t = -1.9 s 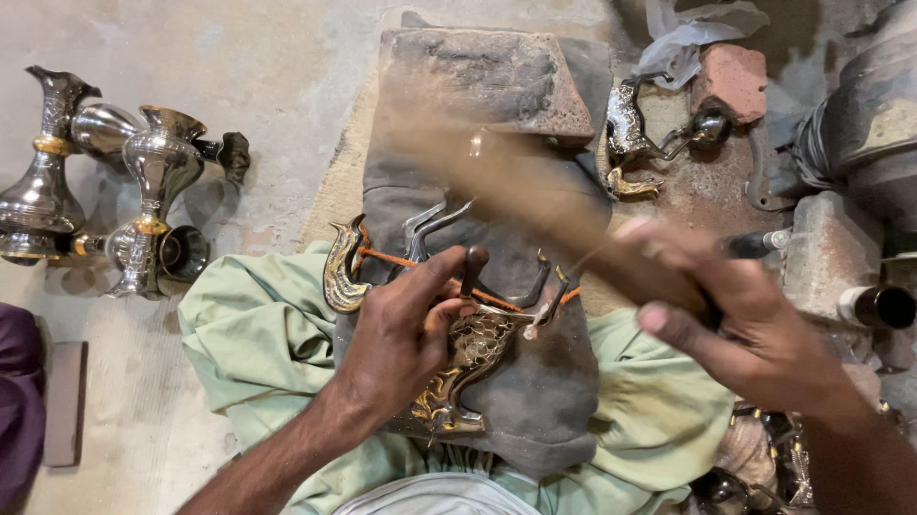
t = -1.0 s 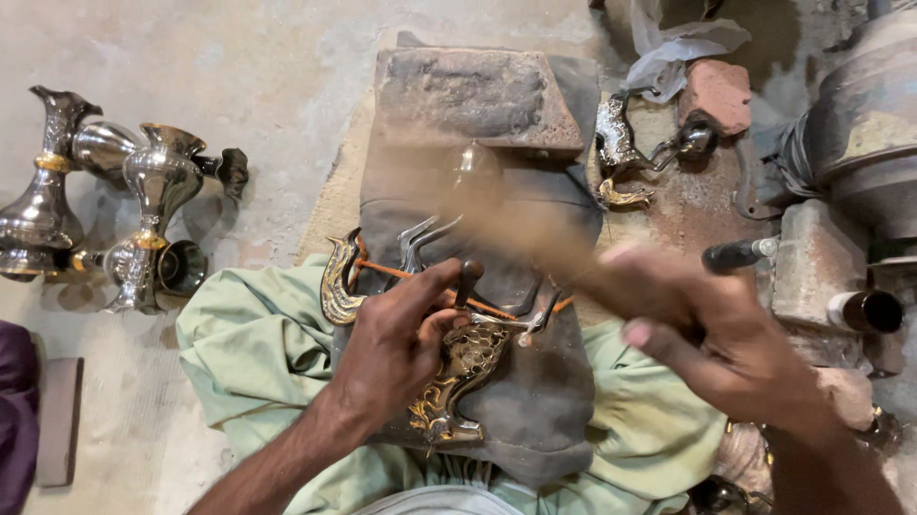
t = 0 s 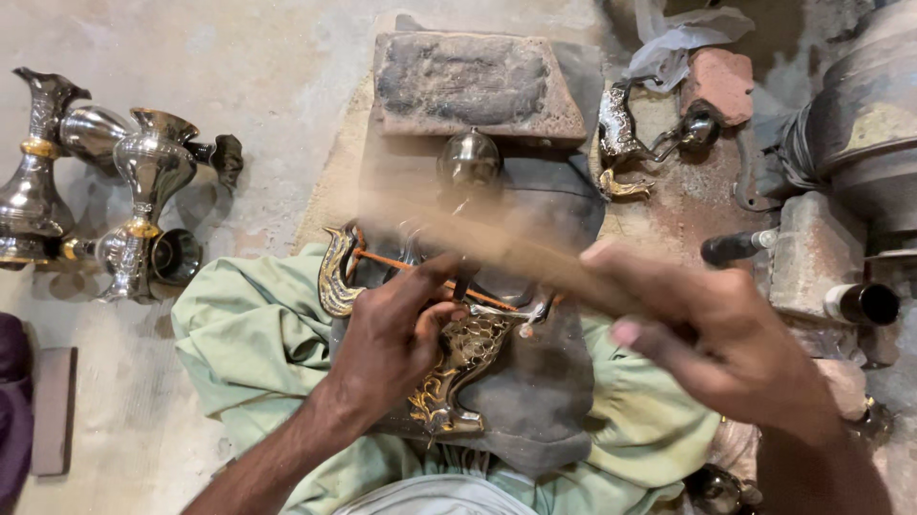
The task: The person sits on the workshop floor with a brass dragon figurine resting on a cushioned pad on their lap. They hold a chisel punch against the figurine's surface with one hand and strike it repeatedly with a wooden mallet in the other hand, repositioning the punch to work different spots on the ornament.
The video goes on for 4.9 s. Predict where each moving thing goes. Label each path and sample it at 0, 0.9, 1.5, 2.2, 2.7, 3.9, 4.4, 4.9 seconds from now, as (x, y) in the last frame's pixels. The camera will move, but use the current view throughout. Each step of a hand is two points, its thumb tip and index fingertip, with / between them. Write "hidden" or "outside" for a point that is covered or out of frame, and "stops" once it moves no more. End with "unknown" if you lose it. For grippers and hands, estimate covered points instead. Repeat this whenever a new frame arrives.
flat wooden mallet stick: (527, 257) (551, 222) (522, 284) (552, 281) (567, 272) (601, 273) (605, 281) (621, 284)
dark metal chisel punch: (461, 282) (466, 288) (470, 292) (474, 297) (492, 299) (502, 298) (511, 298) (517, 298)
left hand: (427, 305)/(457, 264) (430, 316)/(456, 269) (436, 318)/(469, 283) (437, 319)/(481, 270) (432, 322)/(488, 281) (452, 320)/(516, 277) (456, 317)/(523, 270) (472, 315)/(524, 273)
right hand: (624, 329)/(620, 246) (652, 319)/(662, 235) (645, 364)/(653, 283) (658, 374)/(671, 306) (671, 373)/(689, 301) (691, 375)/(714, 319) (680, 381)/(713, 321) (692, 386)/(730, 324)

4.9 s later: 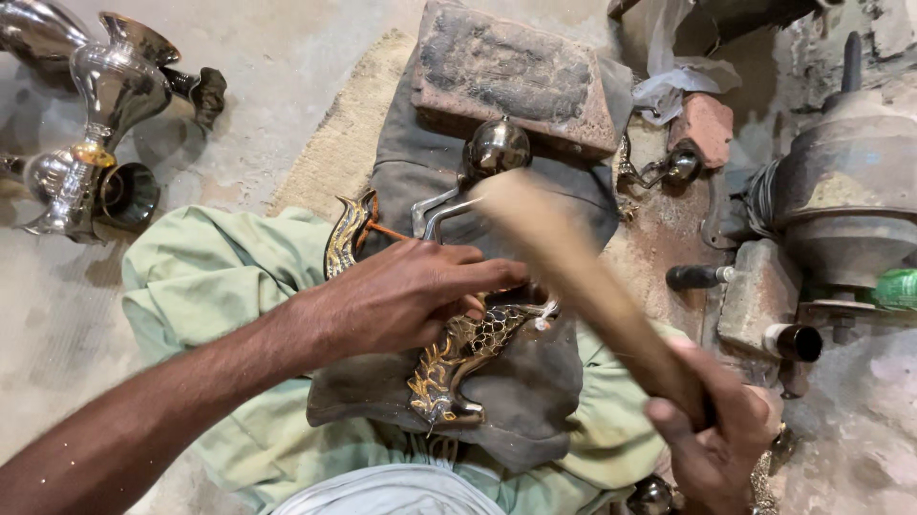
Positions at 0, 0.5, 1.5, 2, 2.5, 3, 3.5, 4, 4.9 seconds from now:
flat wooden mallet stick: (598, 296) (633, 295) (747, 284) (735, 288) (734, 271) (678, 274) (693, 265) (687, 283) (652, 303)
dark metal chisel punch: (509, 296) (515, 296) (518, 296) (522, 294) (517, 295) (517, 293) (524, 297) (528, 302) (530, 289)
left hand: (459, 307)/(521, 272) (463, 306)/(530, 273) (475, 307)/(539, 271) (468, 305)/(538, 272) (466, 304)/(530, 268) (454, 302)/(528, 270) (468, 305)/(541, 274) (469, 307)/(547, 280) (492, 291)/(547, 272)
right hand: (651, 399)/(690, 346) (664, 406)/(702, 343) (654, 408)/(693, 365) (641, 395)/(678, 341) (661, 407)/(697, 352) (662, 406)/(692, 346) (682, 408)/(719, 351) (663, 414)/(707, 358) (584, 360)/(604, 347)

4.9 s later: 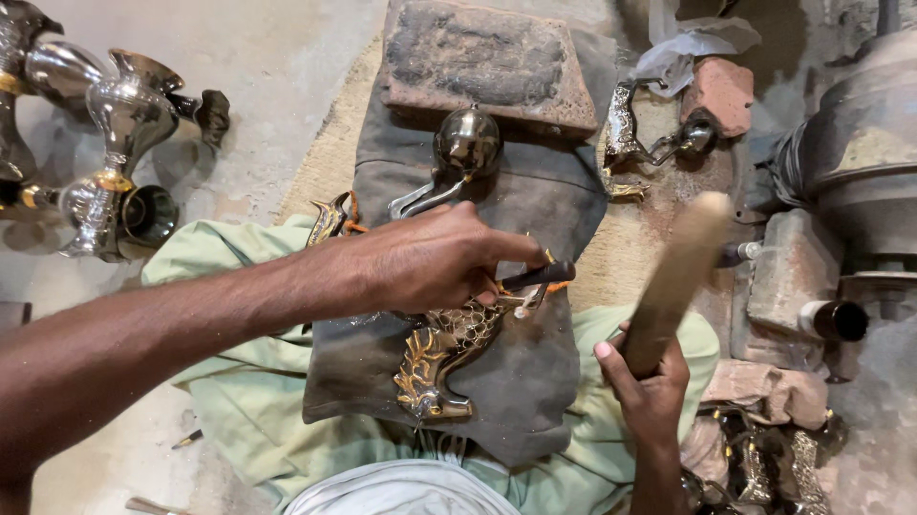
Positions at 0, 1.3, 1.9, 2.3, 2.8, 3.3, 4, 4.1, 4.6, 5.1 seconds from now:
flat wooden mallet stick: (673, 286) (612, 294) (775, 295) (683, 293) (746, 300) (656, 303) (608, 310) (676, 304) (632, 322) (655, 270)
dark metal chisel punch: (530, 279) (519, 279) (524, 275) (523, 277) (526, 280) (527, 283) (525, 285) (527, 283) (521, 249) (521, 271)
left hand: (492, 284)/(547, 261) (477, 287)/(523, 266) (481, 284)/(529, 265) (481, 286)/(530, 264) (482, 289)/(536, 271) (482, 287)/(539, 275) (485, 293)/(531, 276) (485, 288)/(531, 271) (489, 270)/(544, 240) (483, 289)/(539, 254)
right hand: (603, 349)/(625, 335) (608, 318)/(631, 321) (624, 321)/(639, 319) (623, 320)/(635, 312) (611, 325)/(627, 324) (610, 325)/(618, 325) (610, 334)/(619, 329) (615, 330)/(630, 326) (599, 355)/(611, 350) (632, 361)/(658, 318)

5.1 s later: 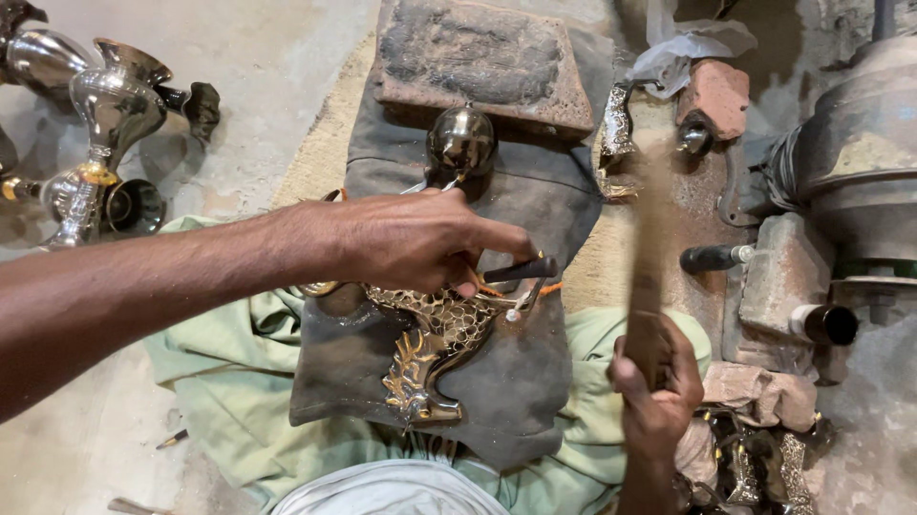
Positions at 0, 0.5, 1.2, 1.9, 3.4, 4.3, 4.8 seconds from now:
flat wooden mallet stick: (649, 272) (698, 272) (719, 225) (699, 215) (578, 246) (581, 251) (587, 238)
dark metal chisel punch: (514, 272) (516, 272) (515, 254) (509, 249) stops
left hand: (476, 290)/(533, 255) (472, 279)/(534, 254) (485, 282)/(528, 235) (476, 277)/(515, 236) stops
right hand: (624, 362)/(651, 320) (614, 385)/(638, 342) (621, 356)/(654, 295) (628, 346)/(662, 286) (610, 348)/(643, 286) (615, 350)/(647, 283) (619, 345)/(646, 285)

